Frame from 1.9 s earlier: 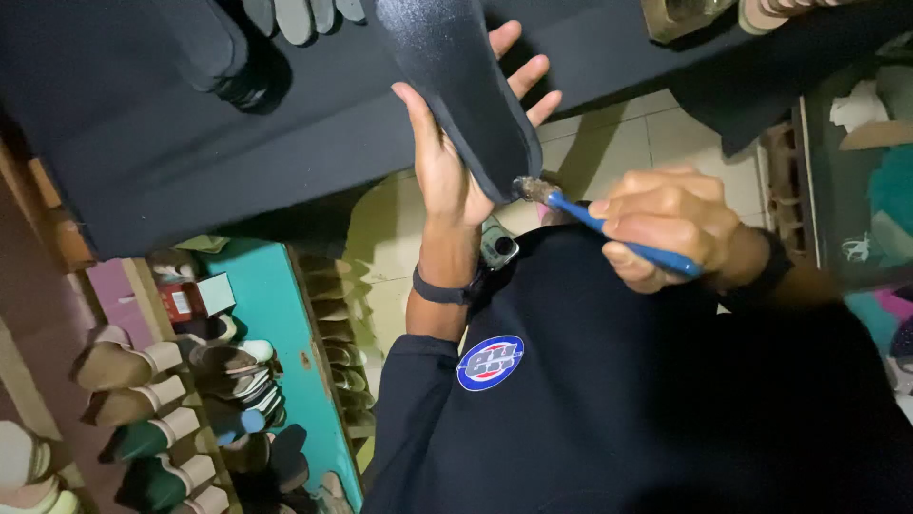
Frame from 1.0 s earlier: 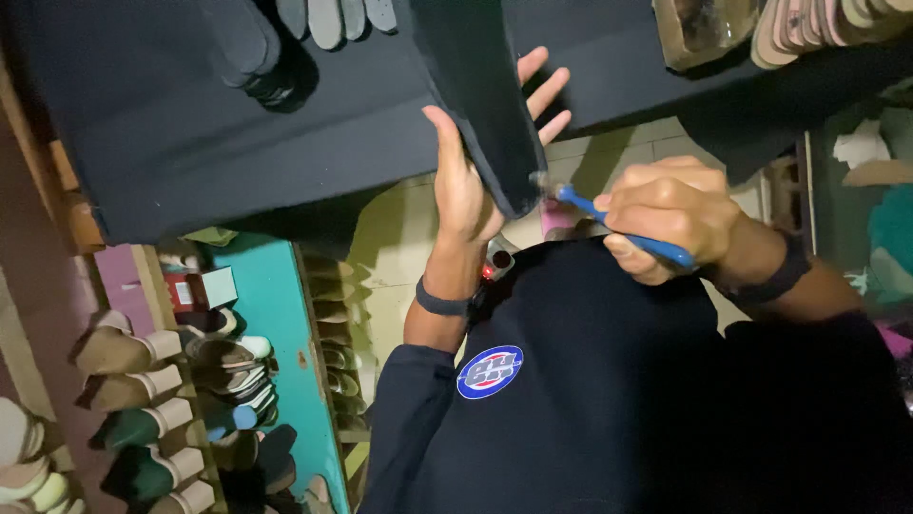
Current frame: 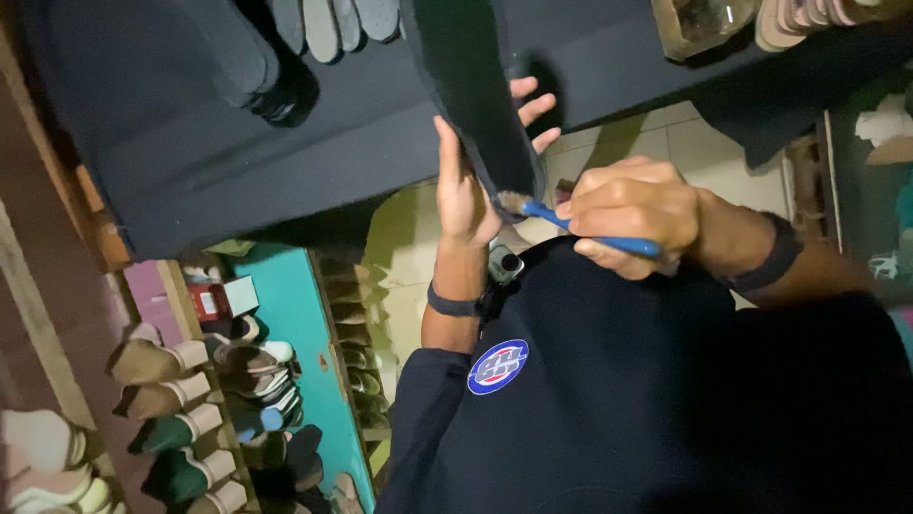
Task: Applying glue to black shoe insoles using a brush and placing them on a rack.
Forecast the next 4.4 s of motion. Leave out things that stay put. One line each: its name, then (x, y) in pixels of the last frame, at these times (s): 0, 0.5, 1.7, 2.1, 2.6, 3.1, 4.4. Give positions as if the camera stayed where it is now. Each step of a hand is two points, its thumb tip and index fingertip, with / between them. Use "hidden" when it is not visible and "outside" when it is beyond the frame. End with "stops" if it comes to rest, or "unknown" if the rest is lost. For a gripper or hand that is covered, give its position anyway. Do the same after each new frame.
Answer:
black shoe insole: (465, 74) (542, 82) (490, 76) (473, 114) (415, 121) (355, 92) outside
blue-handled glue brush: (576, 227) (624, 143) (694, 147) (757, 15) (669, 35) outside outside
left hand: (432, 120)/(500, 82) (493, 117)/(589, 111) (446, 125)/(523, 76) (436, 150)/(504, 116) (382, 152)/(442, 120) (316, 115)/(384, 89) outside/(689, 15)
right hand: (576, 237)/(581, 223) (638, 141)/(633, 125) (736, 169)/(743, 143) (778, 21)/(788, 11) (645, 49)/(650, 34) (539, 35)/(543, 29) (609, 100)/(638, 81)

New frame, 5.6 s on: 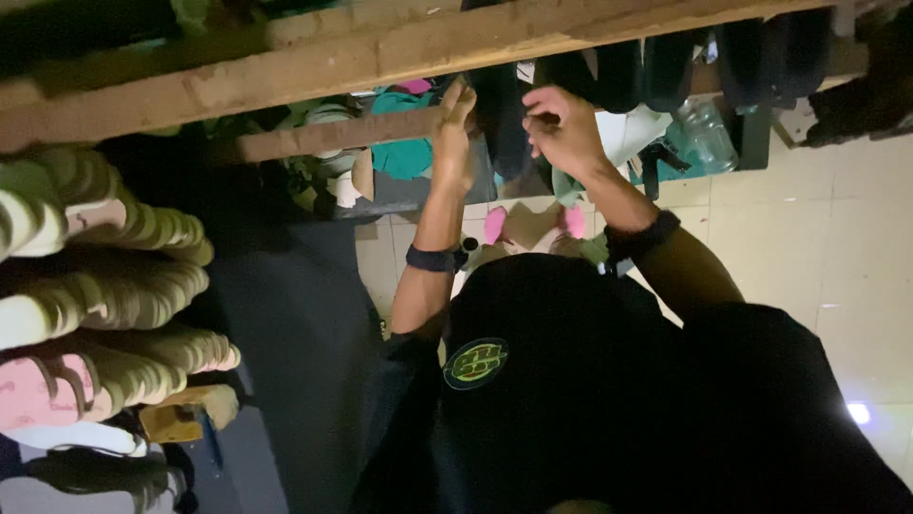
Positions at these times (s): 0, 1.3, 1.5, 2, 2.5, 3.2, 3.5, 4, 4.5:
black shoe insole: (498, 89) (497, 5) (499, 3) (504, 6) (506, 6) (511, 80) (432, 51) hidden hidden
left hand: (467, 94)/(461, 76) (481, 69)/(476, 63) (482, 68)/(477, 64) (485, 70)/(482, 64) (491, 70)/(488, 64) (472, 115)/(475, 94) (434, 184)/(432, 162) (330, 480)/(321, 457) outside
right hand: (526, 123)/(526, 104) (510, 93)/(516, 60) (508, 91)/(516, 55) (509, 98)/(517, 60) (515, 96)/(521, 61) (541, 111)/(546, 84) (498, 156)/(487, 132) (389, 328)/(367, 319) outside

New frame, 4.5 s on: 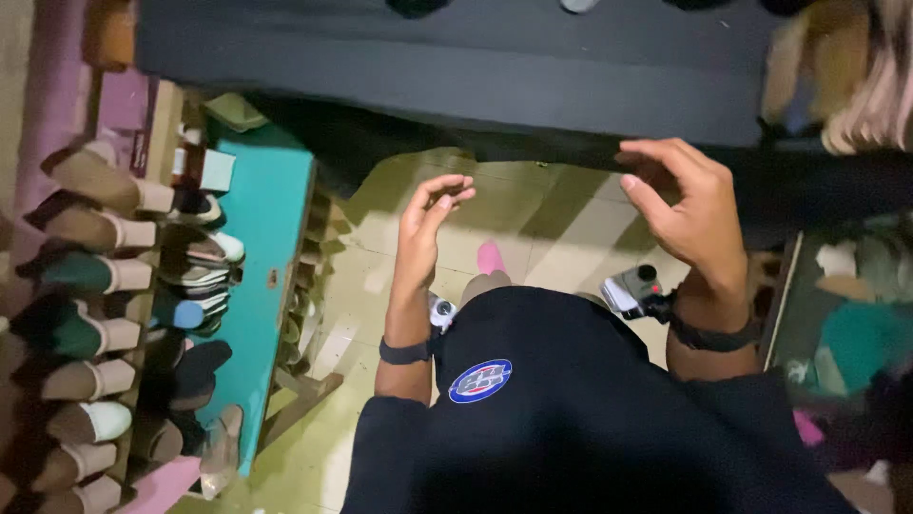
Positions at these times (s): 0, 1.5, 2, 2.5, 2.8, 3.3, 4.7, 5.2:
blue-handled glue brush: (802, 97) (802, 97) (802, 97) (802, 97) (802, 97) (802, 97) (620, 156) (633, 177)
black shoe insole: hidden outside outside outside (256, 38) (443, 97) (460, 129) (459, 134)
left hand: (447, 198)/(458, 179) (130, 121)/(148, 100) (137, 124)/(158, 107) (182, 115)/(212, 77) (303, 87)/(348, 76) (449, 102)/(482, 83) (436, 119)/(492, 121) (405, 109)/(496, 125)
right hand: (626, 180)/(627, 149) (262, 26)/outside (284, 26)/outside (244, 81)/(264, 45) (303, 140)/(319, 95) (466, 181)/(489, 156) (600, 157)/(614, 135) (624, 164)/(632, 156)

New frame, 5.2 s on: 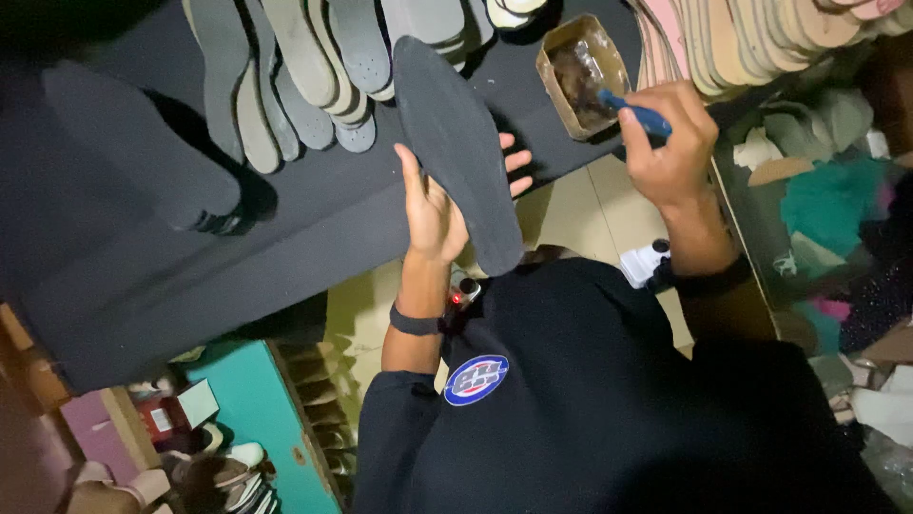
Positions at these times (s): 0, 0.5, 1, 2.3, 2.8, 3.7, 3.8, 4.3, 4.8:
blue-handled glue brush: (625, 107) (654, 84) (610, 165) (568, 64) (523, 238) (533, 229) (547, 237) (584, 85) (554, 150)
black shoe insole: (459, 151) (478, 142) (490, 136) (475, 148) (446, 143) (465, 154) (469, 151) (488, 165) (480, 164)
left hand: (398, 153)/(490, 126) (414, 131)/(513, 114) (424, 124)/(537, 124) (412, 149)/(511, 134) (380, 141)/(483, 119) (404, 147)/(497, 128) (406, 146)/(501, 128) (433, 157)/(521, 147) (419, 161)/(502, 136)
right hand: (629, 105)/(635, 94) (664, 85)/(668, 80) (642, 152)/(628, 145) (574, 64)/(566, 52) (529, 267)/(528, 251) (528, 259)/(536, 246) (544, 258)/(545, 244) (585, 87)/(585, 71) (559, 166)/(562, 149)

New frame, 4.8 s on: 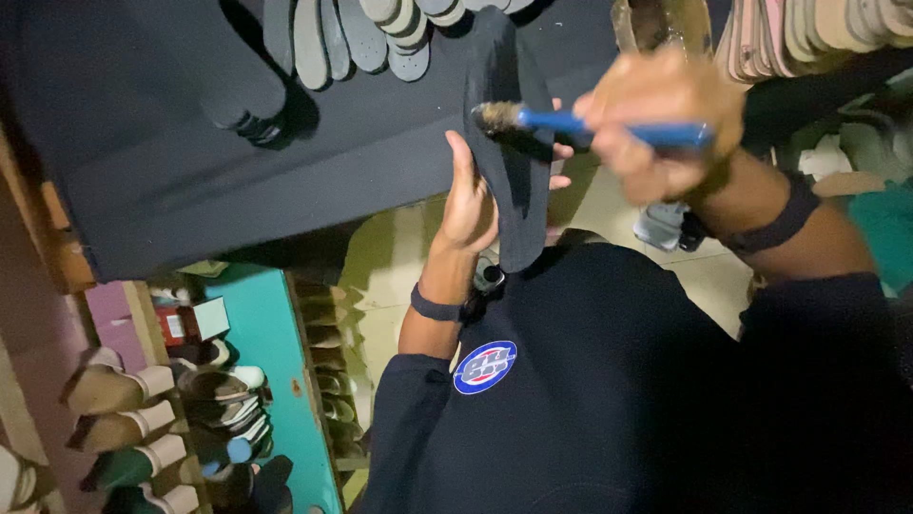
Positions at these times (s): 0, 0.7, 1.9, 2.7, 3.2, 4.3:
blue-handled glue brush: (588, 126) (572, 170) (597, 125) (547, 230) (600, 122) (636, 89)
black shoe insole: (512, 138) (503, 131) (507, 111) (495, 109) (516, 123) (520, 127)
left hand: (447, 133)/(540, 108) (440, 118)/(526, 84) (438, 99)/(528, 60) (425, 100)/(519, 62) (450, 115)/(541, 85) (451, 126)/(546, 98)
right hand: (594, 144)/(599, 124) (570, 186)/(571, 170) (626, 107)/(621, 98) (545, 268)/(553, 255) (595, 126)/(594, 113) (614, 110)/(639, 87)

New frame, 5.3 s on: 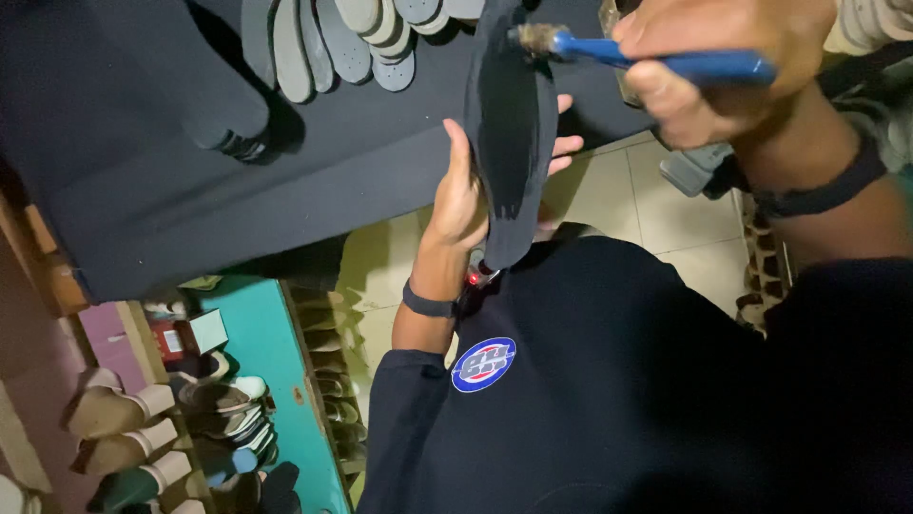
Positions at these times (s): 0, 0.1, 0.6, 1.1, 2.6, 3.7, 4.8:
blue-handled glue brush: (642, 54) (608, 74) (554, 223) (644, 44) (562, 220) (599, 204) (707, 73)
black shoe insole: (511, 123) (510, 121) (476, 113) (502, 120) (478, 110) (502, 116) (537, 120)
left hand: (442, 117)/(544, 91) (437, 116)/(543, 90) (404, 104)/(502, 63) (430, 111)/(530, 79) (407, 100)/(499, 55) (431, 103)/(524, 65) (469, 113)/(568, 104)
right hand: (634, 67)/(630, 53) (599, 90)/(610, 75) (543, 247)/(553, 238) (648, 45)/(642, 35) (547, 247)/(561, 235) (595, 209)/(595, 202) (708, 84)/(719, 67)

